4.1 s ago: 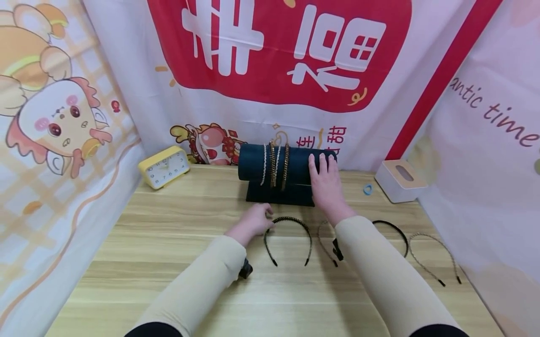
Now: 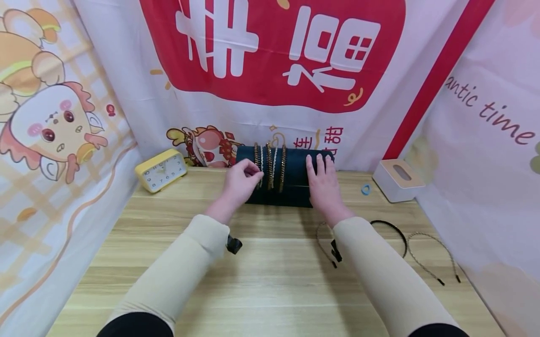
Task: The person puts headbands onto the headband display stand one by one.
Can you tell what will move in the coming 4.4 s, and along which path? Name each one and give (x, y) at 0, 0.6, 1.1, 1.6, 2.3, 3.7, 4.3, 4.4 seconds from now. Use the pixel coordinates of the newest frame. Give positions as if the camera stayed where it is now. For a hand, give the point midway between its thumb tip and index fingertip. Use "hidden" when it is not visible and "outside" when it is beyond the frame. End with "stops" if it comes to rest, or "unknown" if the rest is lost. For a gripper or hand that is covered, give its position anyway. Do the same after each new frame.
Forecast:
thin pale beaded headband: (321, 226) (321, 226) (321, 226) (321, 226) (321, 226) (347, 182) (341, 163) (341, 163)
left hand: (258, 173) (277, 205) (249, 177) (252, 168) stops

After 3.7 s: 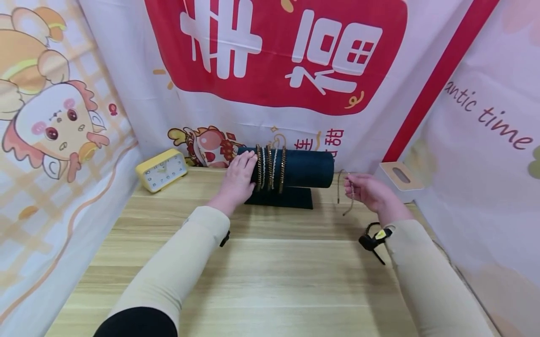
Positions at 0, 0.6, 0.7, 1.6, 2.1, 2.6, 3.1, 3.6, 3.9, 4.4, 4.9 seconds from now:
thin pale beaded headband: (350, 184) (344, 165) (344, 165) (324, 169) (324, 169) (320, 168) (305, 168) (296, 168) stops
right hand: (341, 177) (339, 153) (337, 153) (318, 153) (317, 166) (313, 170) (297, 169) (288, 170) (299, 172) (369, 202) (380, 230)

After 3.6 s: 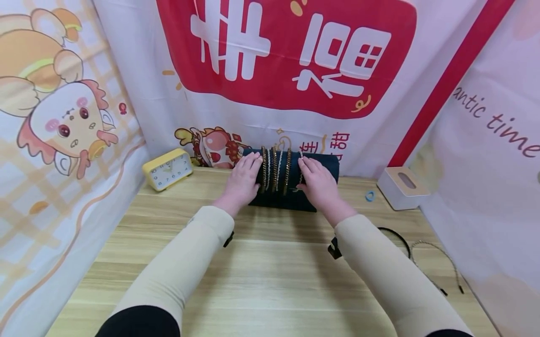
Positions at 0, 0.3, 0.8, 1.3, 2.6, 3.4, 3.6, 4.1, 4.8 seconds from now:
black headband with pale jewels: (391, 230) (391, 230) (391, 230) (386, 231) (359, 189) (348, 172) (346, 172) (338, 170) (325, 170)
right hand: (294, 172) (305, 174) (374, 206) (384, 234) (354, 181) (344, 158) (342, 158) (335, 157) (320, 158)

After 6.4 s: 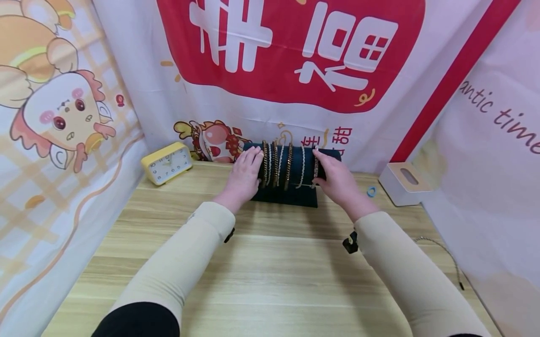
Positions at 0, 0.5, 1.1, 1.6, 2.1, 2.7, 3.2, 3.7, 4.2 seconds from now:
thin gold headband with black tips: (431, 240) (434, 240) (435, 241) (429, 246) (404, 231) (383, 189) (379, 175) (364, 177) (355, 165)
right hand: (309, 165) (369, 175) (433, 246) (424, 248) (394, 232) (376, 193) (371, 179) (357, 171) (351, 156)

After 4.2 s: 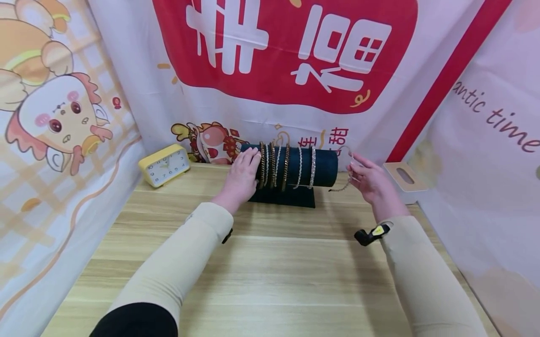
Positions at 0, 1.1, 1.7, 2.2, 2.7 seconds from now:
thin gold headband with black tips: (350, 166) (332, 167) (327, 167) (322, 168) (321, 167)
right hand: (346, 156) (326, 158) (323, 165) (316, 166) unknown

